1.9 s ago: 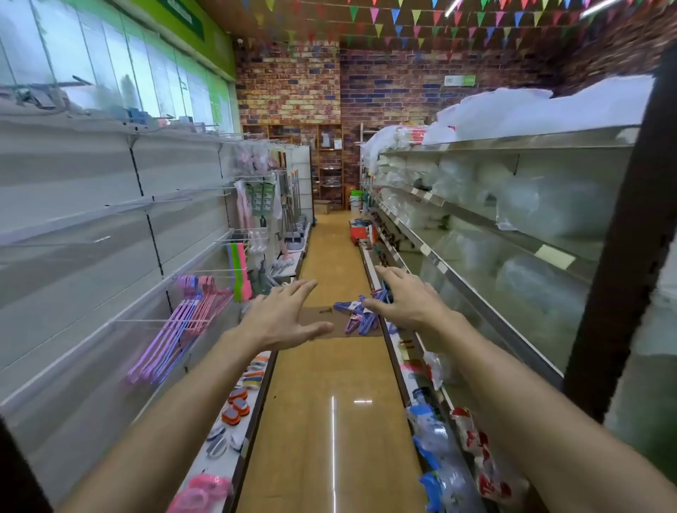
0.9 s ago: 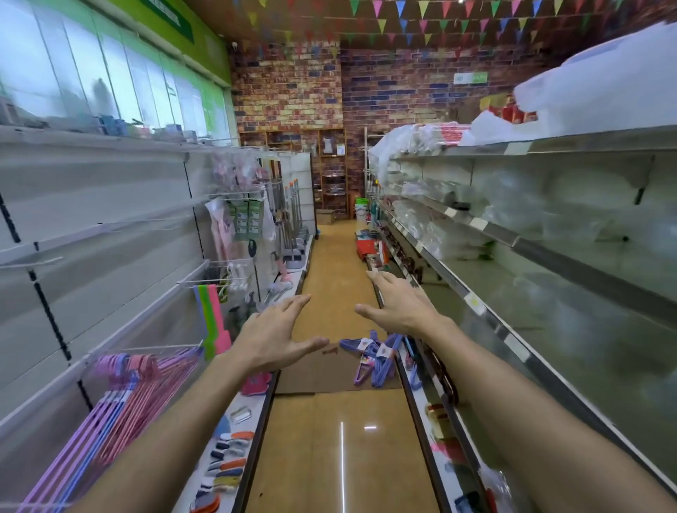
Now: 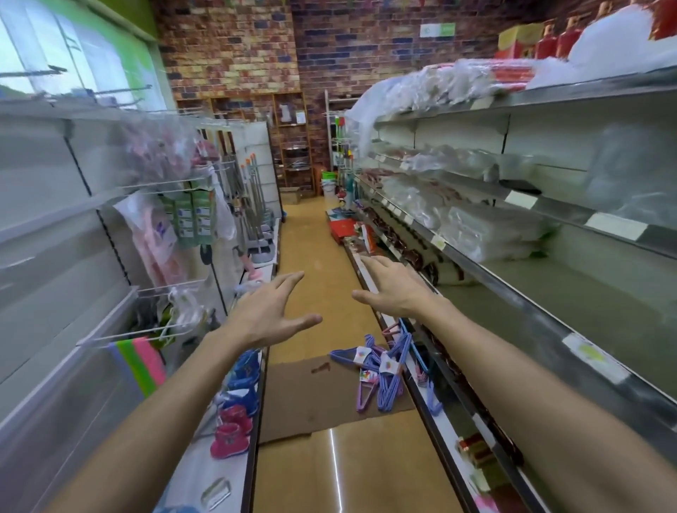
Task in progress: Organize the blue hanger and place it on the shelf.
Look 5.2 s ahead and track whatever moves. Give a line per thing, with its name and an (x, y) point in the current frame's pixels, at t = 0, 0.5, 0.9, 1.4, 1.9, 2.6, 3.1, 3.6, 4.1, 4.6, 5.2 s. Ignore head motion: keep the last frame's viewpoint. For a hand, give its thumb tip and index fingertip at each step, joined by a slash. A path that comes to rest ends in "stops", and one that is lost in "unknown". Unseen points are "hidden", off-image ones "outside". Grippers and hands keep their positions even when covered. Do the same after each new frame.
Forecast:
left hand: (323, 314)/(304, 266) (324, 259)/(312, 233) (321, 226)/(311, 210) (320, 230)/(311, 223) (331, 259)/(324, 257) (344, 331)/(337, 320) (350, 350)/(345, 337) (358, 352)/(355, 342) (367, 353)/(366, 348) (362, 358)/(362, 357) (366, 355)/(367, 353)
right hand: (350, 290)/(362, 254) (345, 247)/(354, 225) (339, 219)/(346, 203) (337, 231)/(344, 220) (350, 263)/(358, 254) (361, 325)/(366, 313) (379, 343)/(377, 332) (394, 355)/(391, 349) (393, 353)/(393, 350) (394, 353)/(394, 351) (389, 349)/(389, 346)

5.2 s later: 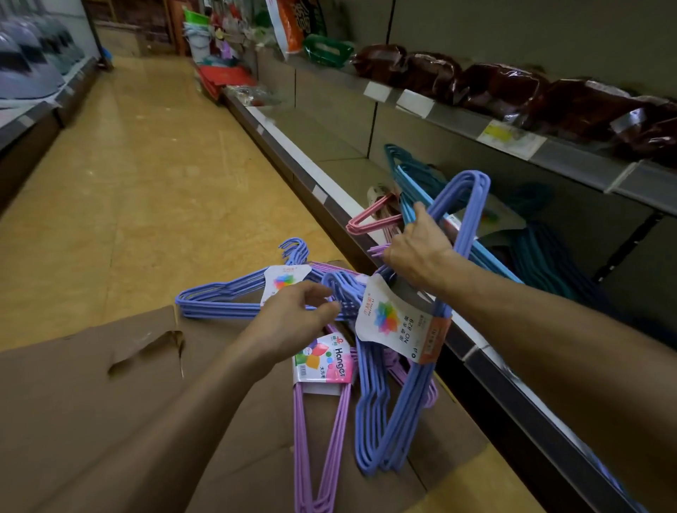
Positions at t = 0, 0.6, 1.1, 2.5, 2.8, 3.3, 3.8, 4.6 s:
blue hanger bundle with wide white label: (405, 323) (391, 307) (369, 262) (64, 372) (14, 410) outside outside outside
left hand: (337, 298)/(333, 286) (287, 279)/(294, 299) (309, 169)/(318, 200) outside outside outside outside outside
right hand: (415, 263)/(411, 255) (378, 250)/(367, 237) (388, 176)/(386, 170) outside outside outside outside outside

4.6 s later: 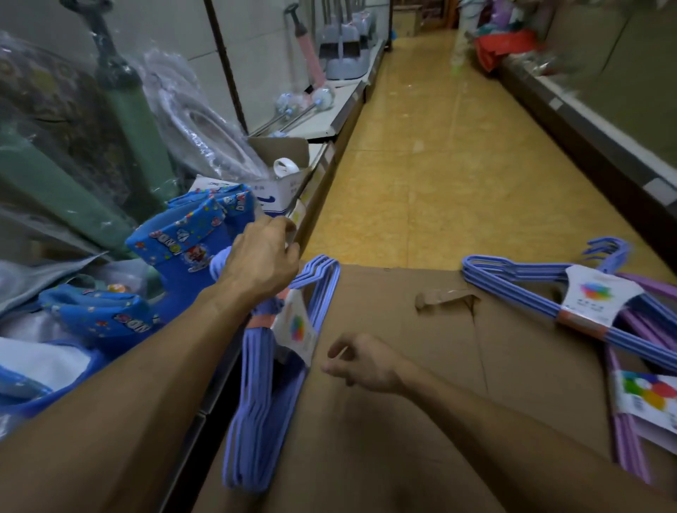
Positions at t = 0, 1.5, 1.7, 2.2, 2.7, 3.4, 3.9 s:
blue hanger bundle with wide white label: (278, 344) (290, 315) stops
blue hanger bundle with narrow white label: (596, 298) (585, 298) (584, 299) (601, 295) (587, 266) (453, 290) (466, 287)
left hand: (293, 241)/(290, 226) (631, 285)/(645, 279) (620, 290)/(638, 288) (618, 289)/(637, 288) (578, 241)/(575, 229) (541, 146)/(508, 168) (553, 130)/(554, 121)
right hand: (320, 365)/(329, 359) outside (676, 382)/outside outside outside (611, 381)/(615, 290) (563, 350)/(552, 343)

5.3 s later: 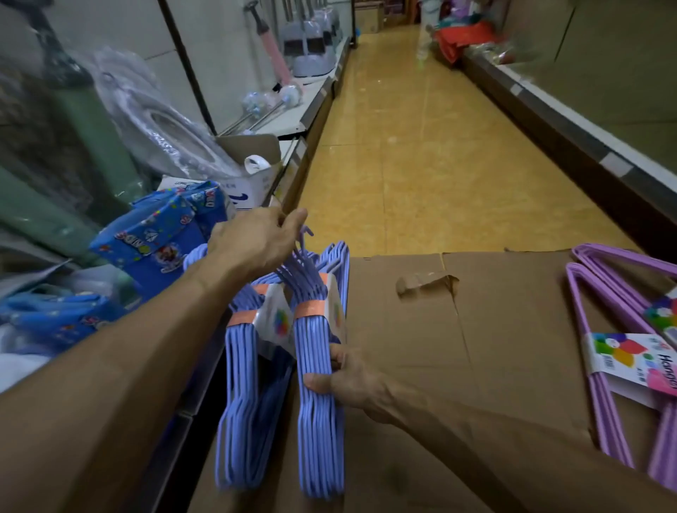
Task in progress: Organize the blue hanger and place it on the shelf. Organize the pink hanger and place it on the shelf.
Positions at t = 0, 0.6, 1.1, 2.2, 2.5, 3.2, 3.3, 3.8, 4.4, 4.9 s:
blue hanger bundle with narrow white label: (318, 341) (286, 341) (340, 316) stops
left hand: (304, 207)/(289, 238) (258, 239)/(241, 249) (335, 221)/(328, 219) outside outside outside outside outside outside outside
right hand: (300, 377)/(301, 363) (279, 371)/(280, 358) (371, 349)/(373, 349) outside outside outside outside outside unknown

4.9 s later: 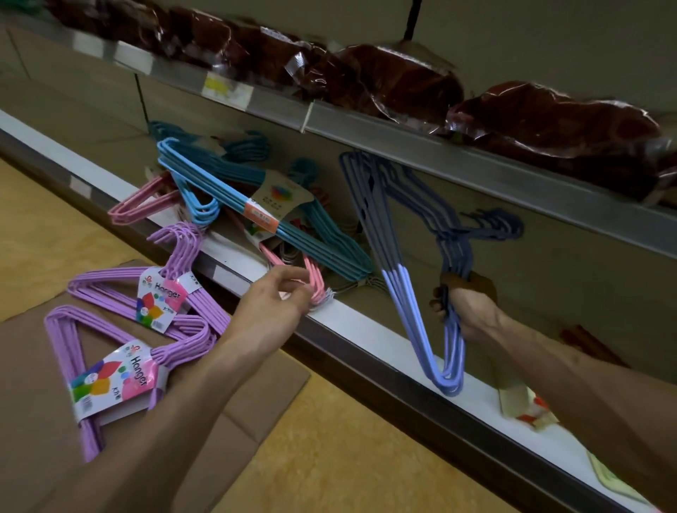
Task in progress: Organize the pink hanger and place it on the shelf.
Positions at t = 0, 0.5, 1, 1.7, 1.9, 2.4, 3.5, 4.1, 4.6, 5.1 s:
blue hanger bundle without label: (413, 256) (351, 260) (213, 293) outside outside outside outside outside outside outside
left hand: (310, 279)/(311, 267) (162, 282)/(168, 269) (51, 288)/(61, 272) outside outside outside unknown
right hand: (444, 283)/(445, 287) (367, 302)/(371, 304) (263, 323)/(261, 325) outside outside outside outside unknown

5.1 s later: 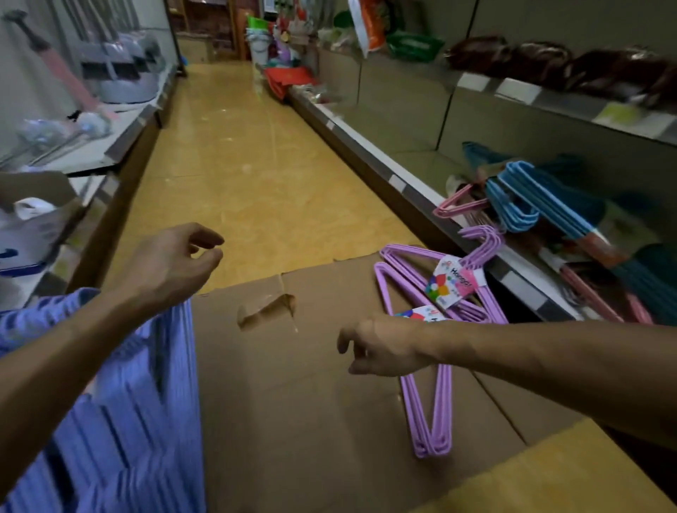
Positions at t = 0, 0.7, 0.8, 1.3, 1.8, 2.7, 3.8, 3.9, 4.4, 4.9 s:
pink hanger bundle with colorful label: (421, 323) (421, 323) (421, 329) (421, 320) (416, 325) (347, 330) (192, 378) (193, 378) (203, 369) (203, 369)
left hand: (220, 247)/(221, 239) (366, 309)/(377, 298) (375, 307)/(383, 297) (402, 311)/(408, 306) (442, 290)/(434, 273) (358, 256)/(351, 254) (146, 316)/(143, 283) (148, 316)/(146, 285) (232, 277)/(233, 268) (360, 260)/(362, 255)
right hand: (351, 366)/(342, 348) (444, 352)/(445, 357) (437, 357)/(437, 354) (431, 359)/(424, 353) (420, 354)/(413, 347) (352, 379)/(346, 362) (174, 435)/(172, 412) (173, 433)/(174, 414) (273, 396)/(268, 395) (412, 344)/(405, 345)

